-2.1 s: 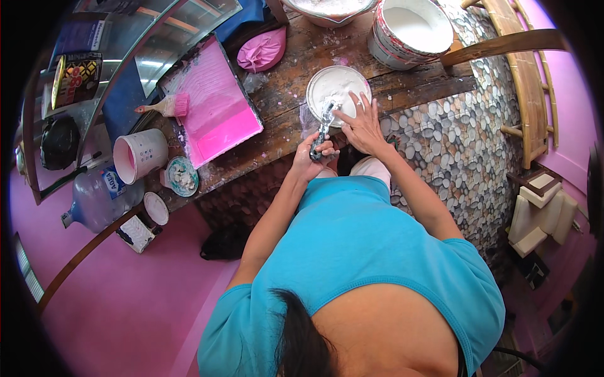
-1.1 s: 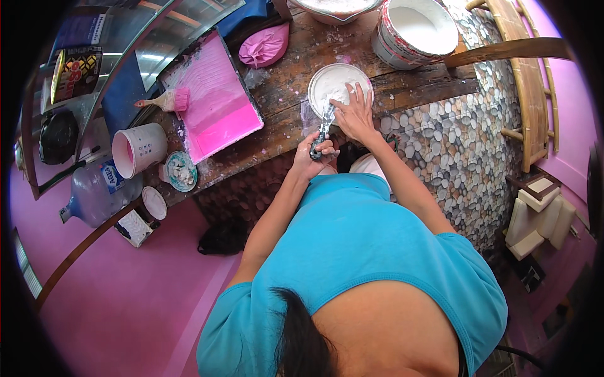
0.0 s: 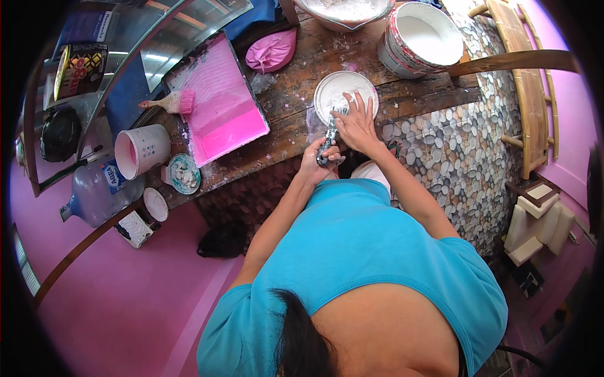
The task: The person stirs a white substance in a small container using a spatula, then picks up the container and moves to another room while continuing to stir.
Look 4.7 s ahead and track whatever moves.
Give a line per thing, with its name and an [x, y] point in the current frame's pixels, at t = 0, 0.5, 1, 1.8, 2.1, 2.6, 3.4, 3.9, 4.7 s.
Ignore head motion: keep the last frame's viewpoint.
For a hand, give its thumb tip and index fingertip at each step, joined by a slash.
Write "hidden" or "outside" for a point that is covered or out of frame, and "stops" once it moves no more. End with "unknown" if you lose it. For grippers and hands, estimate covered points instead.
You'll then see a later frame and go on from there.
metal putty knife with dark handle: [330, 134] [330, 133] [331, 134] [330, 132] [329, 132] [331, 132] [323, 133] [321, 135] [358, 124]
left hand: [325, 137]/[326, 144] [324, 137]/[327, 144] [325, 136]/[331, 142] [323, 138]/[329, 143] [323, 138]/[330, 142] [324, 137]/[331, 142] [317, 140]/[326, 144] [314, 141]/[323, 146] [351, 135]/[361, 138]
right hand: [339, 119]/[334, 110] [338, 115]/[333, 105] [339, 117]/[335, 108] [340, 110]/[336, 101] [342, 112]/[338, 103] [351, 115]/[346, 102] [357, 122]/[355, 109] [365, 135]/[366, 116] [358, 133]/[356, 128]

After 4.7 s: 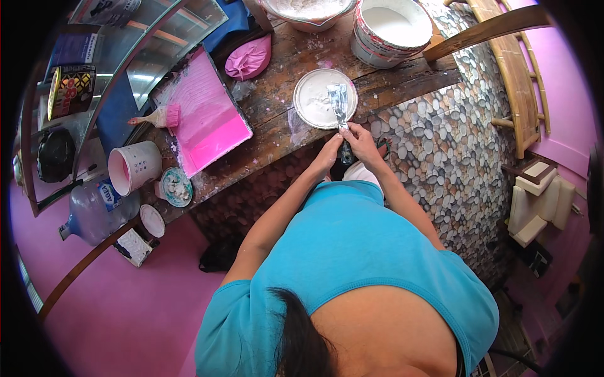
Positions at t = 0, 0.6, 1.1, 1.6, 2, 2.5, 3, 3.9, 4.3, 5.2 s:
round white lid with putty: [326, 98] [326, 98] [332, 104] [451, 132] [515, 189] [527, 231] [520, 268] [516, 298] [510, 307] [510, 316]
metal putty knife with dark handle: [342, 121] [359, 98] [364, 109] [465, 149] [509, 211] [517, 257] [515, 275] [511, 300] [507, 311] [507, 319]
left hand: [335, 132]/[346, 135] [291, 102]/[289, 98] [297, 107]/[298, 102] [424, 115]/[431, 113] [514, 153]/[511, 168] [537, 211]/[528, 220] [530, 253]/[520, 260] [524, 288]/[517, 292] [518, 298]/[512, 301] [517, 309]/[511, 311]
right hand: [342, 129]/[340, 125] [350, 111]/[361, 108] [355, 123]/[365, 121] [452, 158]/[456, 155] [501, 208]/[502, 210] [512, 262]/[517, 259] [512, 276]/[515, 276] [510, 300]/[511, 299] [505, 313]/[506, 312] [506, 321]/[507, 319]

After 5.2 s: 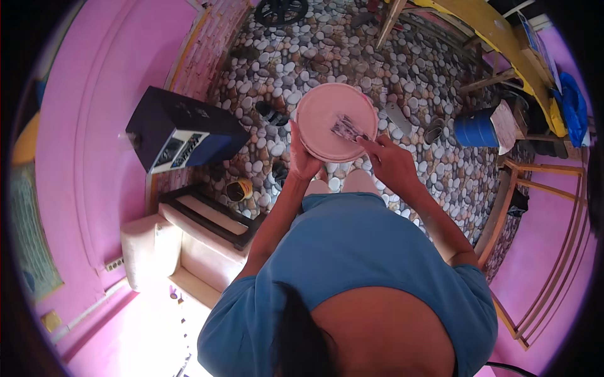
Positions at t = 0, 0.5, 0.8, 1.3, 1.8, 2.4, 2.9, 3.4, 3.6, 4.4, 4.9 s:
round white lid with putty: [336, 123] [338, 42] [344, 10] outside outside outside outside outside outside outside outside
metal putty knife with dark handle: [360, 138] [353, 38] [361, 1] outside outside outside outside outside outside outside outside
left hand: [289, 122]/[315, 108] [295, 38]/[319, 34] [305, 6]/[325, 5] unknown
right hand: [370, 153]/[361, 140] [364, 49]/[356, 42] [370, 7]/[361, 3] outside outside outside outside outside outside outside outside

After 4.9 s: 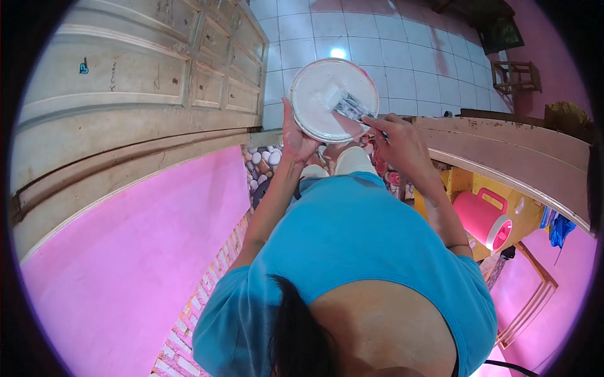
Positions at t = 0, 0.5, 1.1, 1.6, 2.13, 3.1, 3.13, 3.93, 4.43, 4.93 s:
round white lid with putty: [334, 100] [385, 80] [390, 61] [373, 52] [400, 23] [468, 25] [471, 26] [510, 44] [524, 56] [532, 63]
metal putty knife with dark handle: [361, 115] [408, 89] [397, 69] [377, 53] [411, 38] [472, 31] [474, 32] [513, 50] [526, 61] [534, 65]
left hand: [282, 102]/[314, 93] [340, 60]/[370, 66] [364, 39]/[384, 50] [357, 31]/[372, 42] [387, 4]/[399, 17] [463, 9]/[467, 21] [466, 10]/[470, 22] [507, 31]/[510, 41] [522, 44]/[524, 53] [530, 51]/[531, 59]
right hand: [377, 130]/[366, 119] [417, 107]/[410, 95] [396, 81]/[396, 71] [375, 61]/[378, 56] [412, 44]/[413, 41] [469, 33]/[471, 32] [472, 34]/[474, 33] [513, 52]/[513, 51] [527, 64]/[527, 62] [534, 68]/[534, 67]

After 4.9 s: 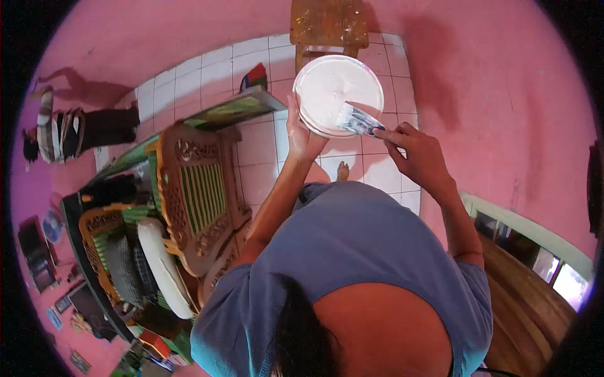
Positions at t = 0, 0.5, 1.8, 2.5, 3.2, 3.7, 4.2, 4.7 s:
round white lid with putty: [338, 96] [326, 40] [372, 15] [375, 11] [370, 11] [363, 3] stops
metal putty knife with dark handle: [372, 126] [353, 68] outside outside outside outside [379, 4] [384, 10]
left hand: [287, 96]/[312, 82] [281, 32]/[311, 27] [328, 0]/[357, 5] outside/[358, 2] outside/[353, 2] outside outside outside
right hand: [390, 143]/[379, 130] [366, 83]/[358, 71] [404, 3]/outside outside outside [405, 2]/outside [393, 15]/[383, 7] [394, 19]/[385, 13]

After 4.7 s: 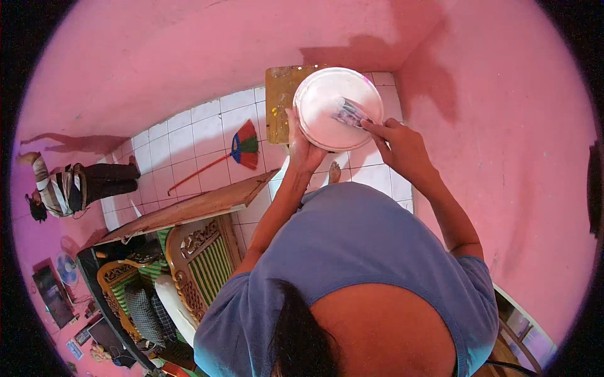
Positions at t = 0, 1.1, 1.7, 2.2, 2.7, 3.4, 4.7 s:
round white lid with putty: [338, 108] [352, 111] [365, 113] [369, 108] [372, 110] [367, 105] [350, 83]
metal putty knife with dark handle: [364, 121] [366, 115] [389, 124] [396, 131] [393, 121] [389, 114] [385, 112]
left hand: [287, 107]/[316, 94] [300, 107]/[332, 96] [316, 102]/[347, 96] [319, 99]/[349, 93] [322, 98]/[354, 92] [317, 96]/[347, 89] [302, 69]/[337, 70]
right hand: [375, 136]/[365, 123] [383, 132]/[373, 120] [402, 141]/[393, 128] [409, 145]/[400, 134] [408, 140]/[400, 127] [403, 135]/[393, 121] [400, 126]/[393, 113]

